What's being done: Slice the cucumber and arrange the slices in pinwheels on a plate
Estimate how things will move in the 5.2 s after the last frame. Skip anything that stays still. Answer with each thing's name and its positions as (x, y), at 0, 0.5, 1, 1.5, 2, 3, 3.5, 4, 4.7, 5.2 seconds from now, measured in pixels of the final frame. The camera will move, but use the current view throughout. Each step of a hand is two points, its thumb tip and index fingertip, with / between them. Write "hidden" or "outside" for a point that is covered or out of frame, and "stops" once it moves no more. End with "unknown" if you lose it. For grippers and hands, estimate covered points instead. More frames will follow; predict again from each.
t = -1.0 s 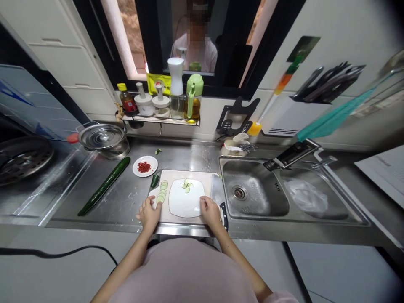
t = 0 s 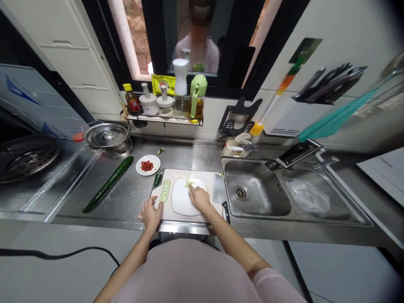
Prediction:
thin cucumber slice: (163, 199) (163, 199) (163, 199) (163, 199) (163, 199) (186, 183) (187, 184) (190, 188) (189, 186) (198, 197)
left hand: (160, 202)/(156, 198) (160, 202)/(157, 198) (160, 202)/(157, 198) (161, 201)/(158, 200) (161, 201)/(160, 200) (185, 183)/(185, 180) (185, 185)/(185, 184) (185, 187)/(187, 186) (188, 187)/(186, 179) (198, 199)/(197, 192)
right hand: (190, 192)/(190, 185) (190, 192)/(189, 185) (191, 193)/(191, 188) (192, 195)/(192, 191) (195, 197)/(194, 194) (187, 183)/(188, 184) (190, 184)/(189, 187) (190, 185)/(189, 188) (192, 190)/(192, 192) (199, 200)/(201, 203)

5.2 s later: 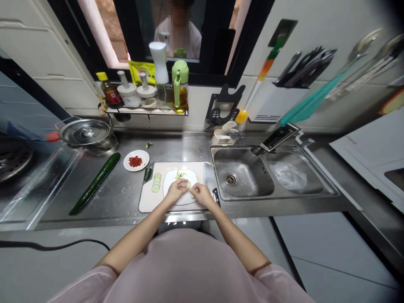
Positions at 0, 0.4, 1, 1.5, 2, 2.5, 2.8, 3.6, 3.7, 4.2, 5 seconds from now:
thin cucumber slice: (155, 189) (155, 189) (155, 189) (155, 189) (155, 189) (155, 189) (155, 189) (155, 189) (155, 189) (156, 186) (170, 169)
left hand: (189, 187)/(188, 181) (188, 185)/(191, 179) (188, 184)/(187, 182) (188, 183)/(188, 182) (188, 183)/(190, 182) (189, 183)/(190, 181) (188, 186)/(189, 184) (154, 190)/(152, 191) (154, 190)/(152, 191) (155, 188)/(154, 185) (170, 169)/(169, 165)
right hand: (190, 189)/(192, 192) (192, 186)/(192, 188) (194, 191)/(193, 189) (194, 191)/(193, 189) (194, 191)/(193, 189) (195, 190)/(193, 188) (197, 187)/(195, 183) (197, 187)/(195, 186) (198, 188)/(196, 186) (198, 189)/(195, 188) (174, 167)/(174, 166)

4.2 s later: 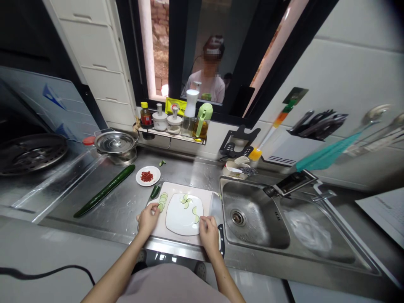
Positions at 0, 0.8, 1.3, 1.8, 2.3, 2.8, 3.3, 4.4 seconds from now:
thin cucumber slice: (160, 207) (182, 193) (183, 195) (186, 197) (185, 197) (181, 195) (182, 195) (194, 210)
left hand: (158, 208)/(158, 205) (181, 192)/(180, 189) (181, 192)/(182, 190) (182, 192)/(183, 191) (180, 193)/(182, 192) (179, 192)/(179, 186) (181, 194)/(181, 186) (191, 213)/(189, 210)
right hand: (202, 220)/(199, 218) (185, 192)/(184, 190) (185, 190)/(186, 195) (186, 190)/(185, 194) (184, 190)/(184, 195) (184, 192)/(186, 198) (184, 195)/(186, 201) (195, 208)/(197, 208)

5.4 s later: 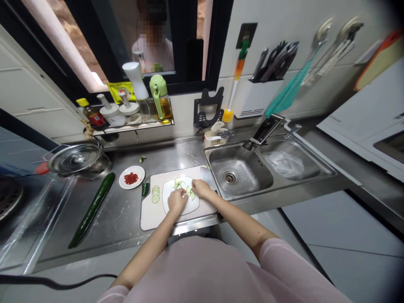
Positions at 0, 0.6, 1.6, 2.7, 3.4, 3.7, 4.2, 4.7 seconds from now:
thin cucumber slice: (155, 199) (155, 199) (155, 199) (155, 199) (155, 199) (156, 198) (162, 180) (163, 182)
left hand: (186, 195)/(185, 193) (188, 190)/(186, 193) (186, 189)/(185, 190) (152, 201)/(150, 198) (155, 200)/(153, 200) (155, 200)/(155, 198) (159, 178)/(155, 174) (163, 179)/(159, 174)
right hand: (193, 189)/(193, 187) (198, 186)/(199, 186) (197, 189)/(199, 189) (200, 189)/(201, 191) (198, 190)/(198, 193) (196, 191)/(196, 193) (180, 176)/(180, 176) (167, 178)/(166, 178)

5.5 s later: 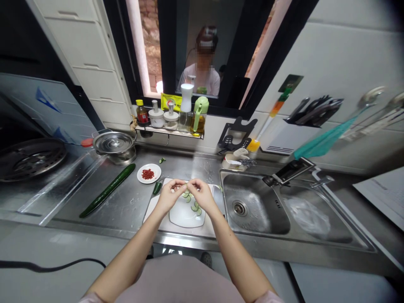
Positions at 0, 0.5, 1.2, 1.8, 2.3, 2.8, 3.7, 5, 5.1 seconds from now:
thin cucumber slice: (186, 186) (186, 190) (188, 192) (185, 190) (186, 191) (187, 194) (184, 212) (184, 218) (184, 217)
left hand: (187, 186)/(185, 184) (186, 188)/(186, 187) (184, 190)/(183, 189) (185, 189)/(184, 190) (186, 192)/(184, 190) (187, 193)/(184, 191) (181, 213)/(184, 206) (181, 214)/(182, 211) (181, 214)/(182, 211)
right hand: (188, 184)/(188, 187) (188, 186)/(188, 190) (190, 188)/(189, 190) (189, 192)/(189, 195) (189, 195)/(189, 197) (189, 196)/(189, 199) (187, 217)/(186, 217) (187, 223)/(186, 219) (187, 223)/(186, 219)

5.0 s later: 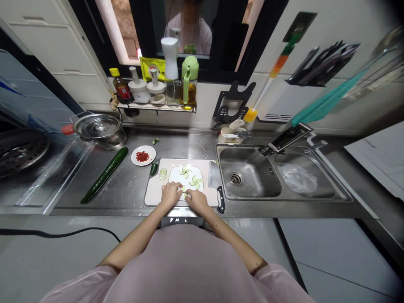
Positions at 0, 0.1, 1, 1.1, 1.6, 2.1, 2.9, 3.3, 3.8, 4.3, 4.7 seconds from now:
thin cucumber slice: (162, 176) (162, 176) (162, 176) (162, 176) (163, 176) (166, 171) (174, 169) (175, 171) (176, 171) (178, 169) (181, 171)
left hand: (181, 190)/(182, 187) (181, 190)/(182, 187) (169, 180)/(169, 180) (164, 179)/(164, 179) (162, 178)/(161, 177) (165, 171)/(164, 170) (174, 168)/(174, 167) (176, 169)/(176, 168) (176, 169)/(176, 169) (177, 170)/(177, 168) (178, 171)/(179, 169)
right hand: (187, 197)/(186, 194) (187, 197)/(186, 194) (192, 189)/(191, 186) (194, 189)/(192, 186) (195, 189)/(193, 187) (192, 180)/(190, 179) (176, 169)/(177, 172) (177, 169)/(179, 173) (178, 168)/(179, 172) (179, 168)/(180, 171) (181, 168)/(181, 172)

